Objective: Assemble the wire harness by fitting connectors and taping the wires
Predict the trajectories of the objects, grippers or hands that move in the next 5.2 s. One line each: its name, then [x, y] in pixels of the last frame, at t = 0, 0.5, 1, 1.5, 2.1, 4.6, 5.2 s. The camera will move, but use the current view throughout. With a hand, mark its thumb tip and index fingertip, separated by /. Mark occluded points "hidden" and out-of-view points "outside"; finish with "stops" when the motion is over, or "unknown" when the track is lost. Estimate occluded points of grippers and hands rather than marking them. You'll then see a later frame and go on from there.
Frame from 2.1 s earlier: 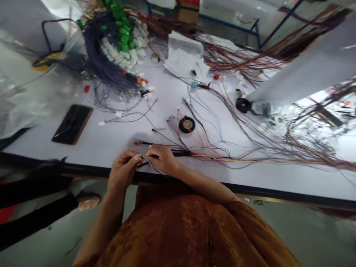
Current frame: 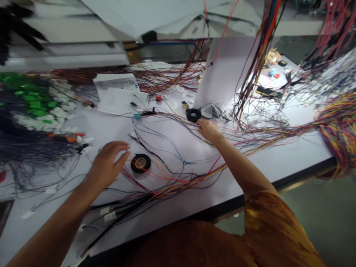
thin dark wire: [201, 125] [208, 130] [209, 157] [190, 147] [190, 156] [144, 149] [202, 146]
left hand: [129, 152]/[130, 149] [158, 118]/[158, 111] [190, 141]/[189, 139] [160, 104]/[165, 110] [159, 95]/[162, 99] unknown
right hand: [201, 127]/[198, 124] [235, 123]/[233, 129] [219, 173]/[217, 177] [214, 180]/[214, 186] [212, 191]/[216, 197] [206, 148]/[208, 153] [214, 136]/[216, 141]

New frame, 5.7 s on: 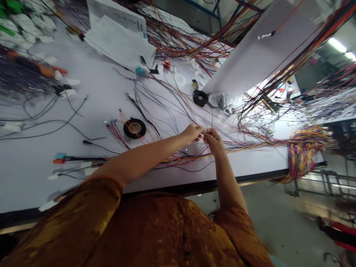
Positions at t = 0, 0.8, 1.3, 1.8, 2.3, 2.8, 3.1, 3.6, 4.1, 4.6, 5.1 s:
black tape roll with tan core: [135, 128] [135, 128] [135, 128] [135, 128] [135, 128] [135, 128] [135, 128] [135, 128] [135, 128] [134, 128] [112, 124]
multicolored wire harness with connectors: [159, 163] [159, 163] [150, 157] [149, 156] [151, 158] [152, 158] [152, 158] [149, 159] [150, 157] [149, 156] [145, 157]
thin dark wire: [204, 132] [152, 142] [45, 179] [49, 172] [37, 178] [39, 186] [48, 183] [42, 188] hidden hidden hidden
left hand: [206, 128]/[205, 132] [43, 148]/[59, 150] [22, 191]/[33, 169] [27, 185]/[31, 181] [16, 185]/[25, 183] [20, 190]/[25, 187] [26, 187]/[33, 184] [34, 193]/[33, 192] [24, 191]/[30, 182] [22, 186]/[23, 177] [19, 183]/[20, 175]
right hand: [204, 134]/[208, 134] [211, 127]/[213, 132] [40, 187]/[38, 181] [46, 172]/[53, 173] [36, 180]/[48, 182] [39, 188]/[53, 190] [46, 184]/[58, 186] [40, 187]/[52, 190] [54, 184]/[62, 185] [137, 126]/[142, 126] [108, 118]/[108, 107]

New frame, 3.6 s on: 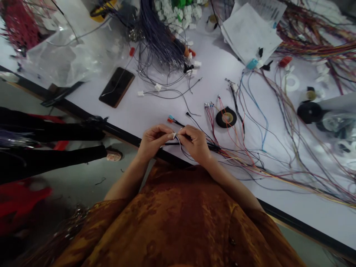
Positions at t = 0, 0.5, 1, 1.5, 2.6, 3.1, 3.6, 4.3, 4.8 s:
black tape roll with tan core: [226, 118] [226, 118] [227, 118] [229, 109] [184, 121] [183, 140] [201, 126] [200, 128] [205, 126]
multicolored wire harness with connectors: [217, 150] [216, 148] [215, 147] [213, 147] [199, 143] [210, 146] [199, 141] [194, 141] [194, 141]
left hand: [175, 136]/[171, 135] [170, 132]/[169, 128] [170, 128]/[165, 123] [171, 126]/[167, 121] [176, 130]/[173, 126] [173, 122]/[169, 119] [176, 127]/[172, 121] [198, 144]/[195, 143] [200, 146]/[199, 144]
right hand: [178, 134]/[179, 140] [175, 136]/[174, 138] [234, 118]/[236, 119] [239, 103]/[240, 93] [186, 117]/[191, 119] [187, 154]/[183, 142] [206, 125]/[207, 122] [203, 125]/[203, 119] [206, 131]/[212, 121]

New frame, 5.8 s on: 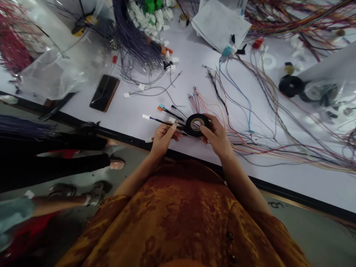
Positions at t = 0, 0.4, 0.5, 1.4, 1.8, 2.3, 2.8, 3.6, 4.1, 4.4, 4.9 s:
black tape roll with tan core: [198, 125] [192, 137] [192, 137] [194, 130] [195, 127] [194, 140] [193, 152] [198, 148] stops
multicolored wire harness with connectors: [186, 131] [183, 131] [183, 130] [190, 118] [197, 128] [202, 124] [201, 125] [181, 116] stops
left hand: [177, 125]/[176, 127] [175, 137]/[174, 139] [175, 136]/[174, 139] [178, 114]/[178, 116] [182, 128]/[184, 128] [182, 121]/[178, 123] [178, 122]/[178, 126] [172, 109]/[177, 109] [176, 113]/[182, 113] [176, 111]/[181, 116] [177, 110]/[179, 120]
right hand: [201, 127]/[201, 117] [187, 122]/[186, 123] [182, 121]/[182, 121] [195, 103]/[195, 99] [188, 132]/[186, 128] [179, 145]/[177, 151] [180, 155]/[182, 146] [183, 117]/[182, 119] [182, 117]/[181, 120] [183, 117]/[181, 119] [184, 117]/[184, 121]

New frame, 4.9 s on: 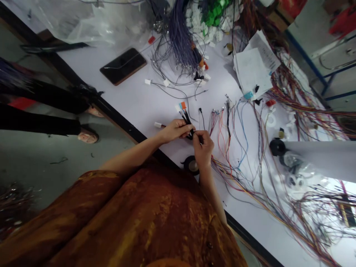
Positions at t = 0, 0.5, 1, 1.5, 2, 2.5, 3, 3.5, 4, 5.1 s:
black tape roll with tan core: [192, 165] [192, 165] [192, 165] [192, 165] [192, 166] [209, 132] [196, 141] [197, 154] hidden [204, 146]
multicolored wire harness with connectors: [193, 132] [192, 133] [192, 134] [190, 137] [198, 145] [200, 144] [205, 145] [208, 150] [205, 152] [215, 154]
left hand: [196, 127]/[191, 134] [195, 128]/[187, 134] [193, 129]/[188, 135] [190, 133]/[189, 133] [193, 131]/[188, 131] [195, 133]/[191, 133] [200, 136]/[196, 136] [199, 130]/[195, 130] [198, 140]/[196, 137] [212, 150]/[208, 148]
right hand: [196, 135]/[194, 137] [195, 134]/[194, 137] [192, 135]/[192, 132] [189, 136]/[185, 141] [197, 167]/[200, 165] [217, 129]/[214, 122] [198, 148]/[199, 142] [202, 158]/[204, 144] unknown

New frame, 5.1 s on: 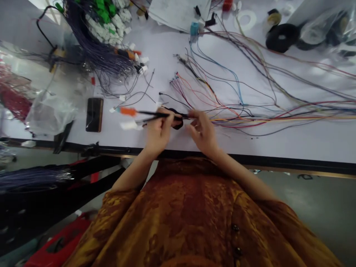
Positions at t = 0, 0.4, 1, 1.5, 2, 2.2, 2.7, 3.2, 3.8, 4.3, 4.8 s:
black tape roll with tan core: [175, 119] [193, 122] [177, 121] [200, 113] [192, 112] [189, 112] [205, 114] [190, 133] [185, 116] [208, 119] [212, 126]
multicolored wire harness with connectors: [186, 117] [178, 119] [189, 130] [188, 121] [192, 123] [197, 129] [193, 122] [197, 122] [198, 124] [194, 127] [196, 128]
left hand: [175, 117]/[176, 118] [167, 110]/[168, 113] [184, 138]/[186, 139] [182, 116]/[184, 119] [193, 112]/[190, 118] [194, 131]/[195, 135] [189, 121]/[188, 121] [197, 117]/[196, 122] [196, 123]/[198, 126] [184, 125]/[186, 126] [193, 124]/[193, 125]
right hand: [184, 128]/[183, 117] [193, 128]/[192, 114] [181, 117]/[179, 112] [203, 114]/[206, 106] [188, 137]/[186, 127] [195, 115]/[198, 111] [204, 115]/[209, 106] [189, 143]/[193, 124] [196, 137]/[196, 127] [205, 119]/[210, 108] [210, 129]/[218, 112]

